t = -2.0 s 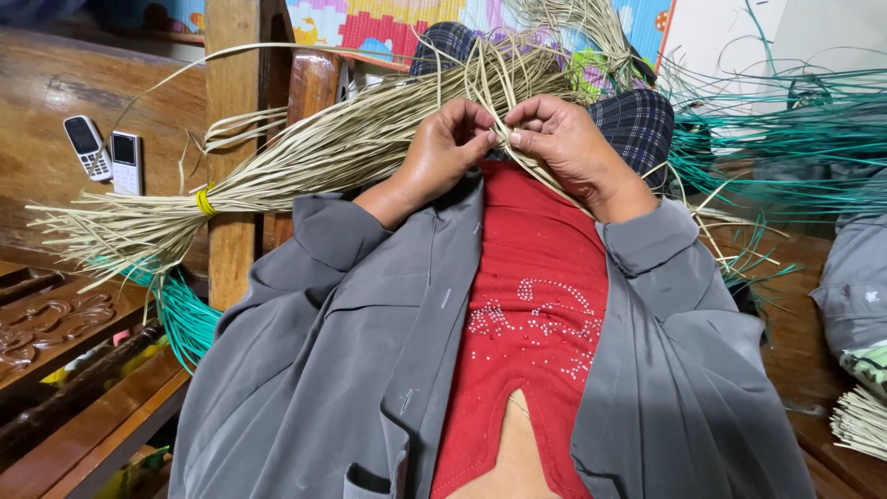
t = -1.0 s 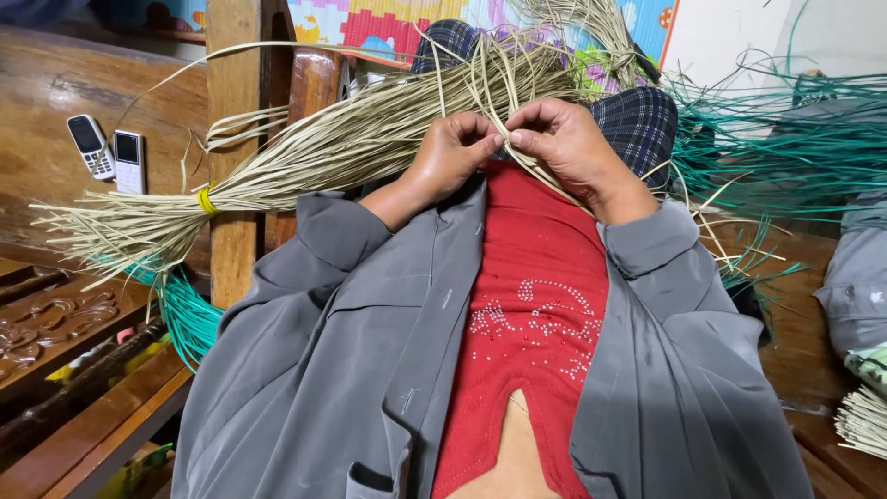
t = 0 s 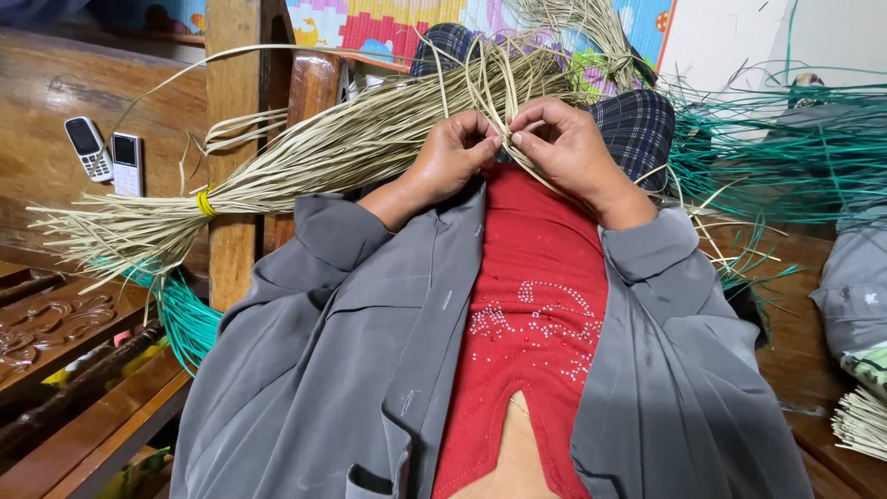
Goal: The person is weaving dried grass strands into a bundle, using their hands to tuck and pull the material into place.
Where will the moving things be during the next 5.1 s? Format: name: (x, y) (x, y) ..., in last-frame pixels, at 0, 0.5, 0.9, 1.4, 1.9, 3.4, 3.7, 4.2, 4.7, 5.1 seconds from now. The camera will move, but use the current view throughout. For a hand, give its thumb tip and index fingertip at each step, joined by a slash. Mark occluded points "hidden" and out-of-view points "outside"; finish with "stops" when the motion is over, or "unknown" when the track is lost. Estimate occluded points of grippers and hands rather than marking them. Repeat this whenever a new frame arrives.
right hand: (512, 139)/(512, 127) (513, 139)/(512, 130) (513, 143)/(512, 132) (517, 139)/(507, 126) (513, 140)/(504, 126) (505, 144)/(506, 130) (507, 142)/(507, 129) (523, 131)/(516, 118) (521, 145)/(523, 139) (511, 164)/(518, 157)

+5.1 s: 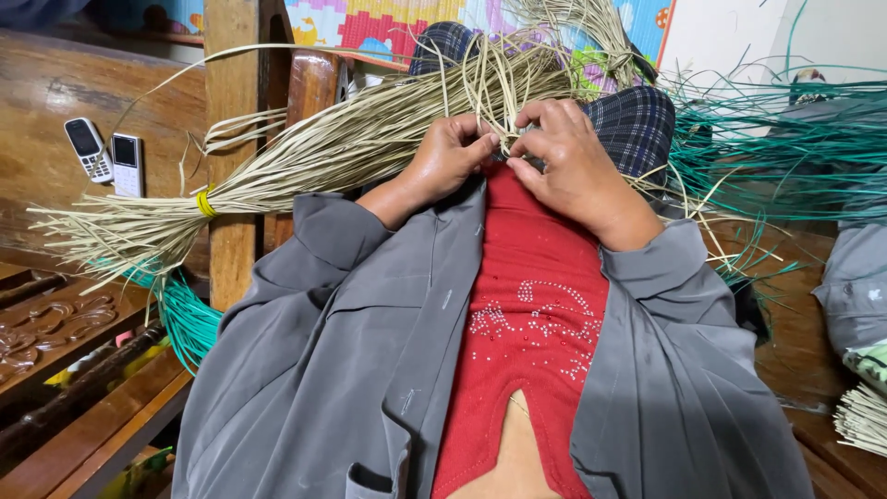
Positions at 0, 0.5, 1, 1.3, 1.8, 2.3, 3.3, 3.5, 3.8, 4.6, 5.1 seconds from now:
right hand: (510, 164)/(518, 156) (515, 136)/(521, 134) (518, 129)/(523, 128) (518, 127)/(508, 121) (516, 144)/(518, 135) (518, 132)/(517, 127) (504, 124)/(490, 116) (498, 130)/(491, 122) (496, 129)/(495, 123) (505, 129)/(501, 119) (496, 138)/(491, 133)

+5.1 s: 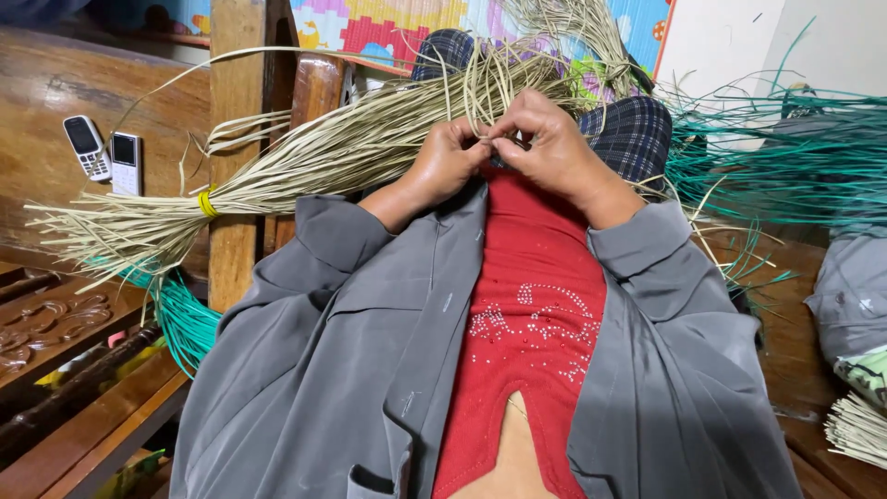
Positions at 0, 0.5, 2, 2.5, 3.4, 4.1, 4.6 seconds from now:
left hand: (491, 146)/(496, 144) (490, 140)/(494, 142) (492, 142)/(492, 150) (498, 145)/(492, 150) (489, 142)/(484, 143) (487, 129)/(483, 130) (483, 126)/(481, 125)
right hand: (497, 144)/(491, 138) (503, 150)/(489, 139) (510, 121)/(508, 115) (493, 122)/(496, 118) (486, 121)/(486, 117) (522, 165)/(530, 163) (516, 196)/(533, 200)

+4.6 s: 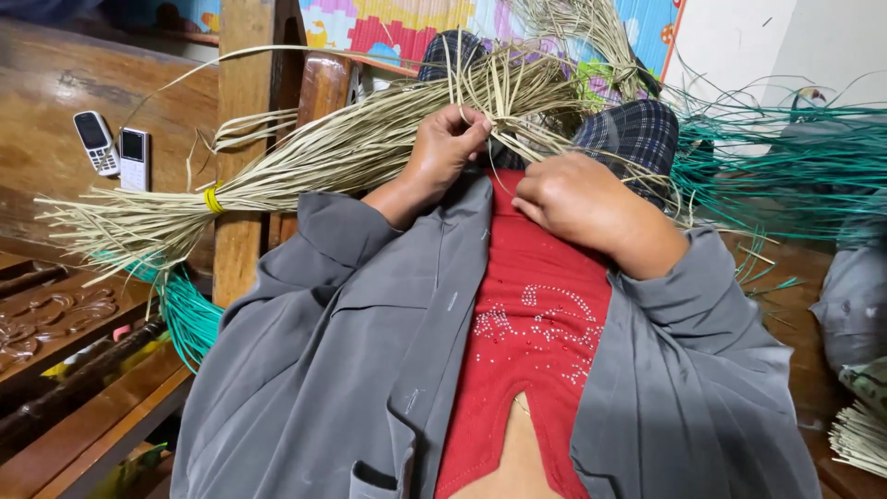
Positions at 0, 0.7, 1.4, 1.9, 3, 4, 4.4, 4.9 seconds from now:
right hand: (522, 195)/(538, 199) (516, 122)/(523, 118) (499, 148)/(504, 148) (505, 140)/(515, 131) (527, 119)/(529, 115) stops

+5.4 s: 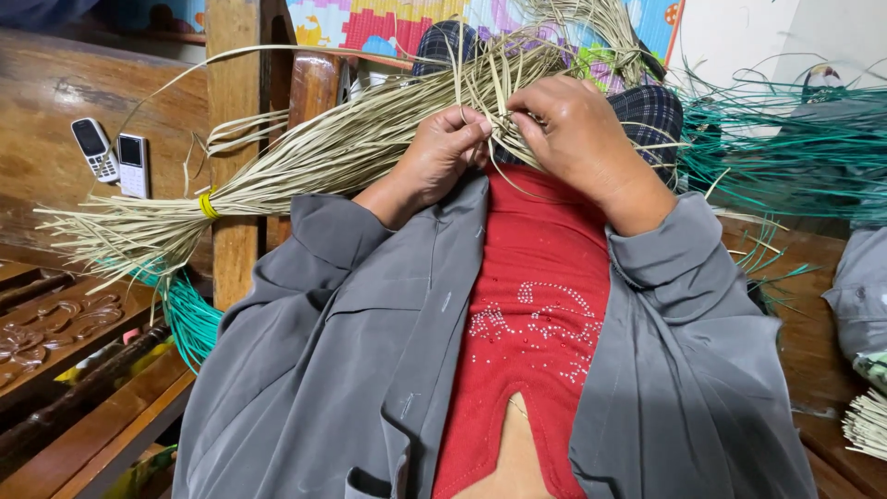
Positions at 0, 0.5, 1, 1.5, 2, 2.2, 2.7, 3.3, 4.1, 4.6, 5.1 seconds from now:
left hand: (485, 128)/(484, 129) (484, 126)/(484, 129) (488, 129)/(486, 133) (488, 130)/(486, 133) (496, 127)/(495, 128) (493, 128)/(492, 130) (495, 130)/(493, 130) (496, 131)/(492, 127) (493, 142)/(492, 144) (497, 142)/(494, 146) (496, 139)/(492, 138)
right hand: (517, 119)/(515, 107) (500, 154)/(513, 142) (513, 135)/(516, 130) (511, 135)/(519, 134) (497, 160)/(504, 158) (497, 160)/(505, 160) (497, 160)/(505, 159) (497, 161)/(503, 156) (518, 110)/(506, 110) (493, 114)/(496, 109) (494, 111)/(496, 109)

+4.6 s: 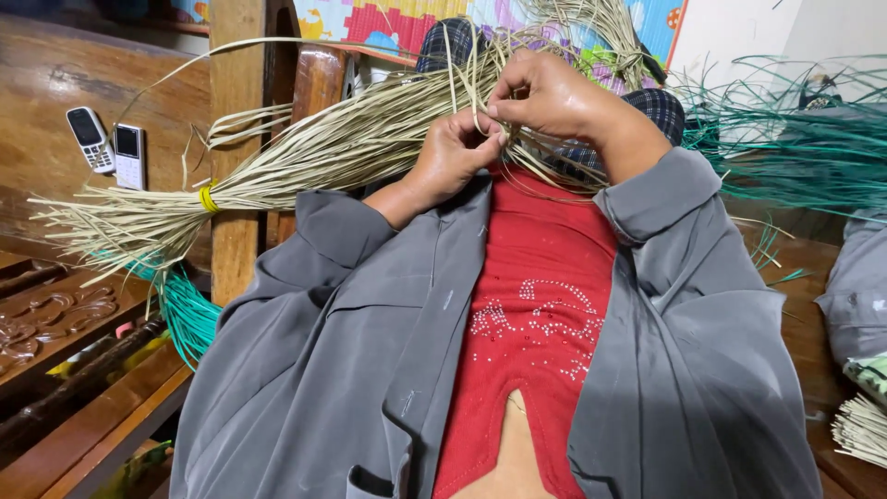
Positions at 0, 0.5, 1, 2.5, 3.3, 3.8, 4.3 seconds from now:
left hand: (501, 139)/(498, 142) (500, 136)/(496, 134) (500, 139)/(493, 140) (500, 137)/(501, 131) (500, 134)/(501, 134) (491, 121)/(495, 135) (493, 121)/(492, 139)
right hand: (497, 110)/(500, 105) (499, 107)/(501, 105) (496, 118)/(498, 114) (504, 121)/(524, 89) (501, 121)/(506, 119) (502, 121)/(504, 119) (509, 127)/(512, 125)

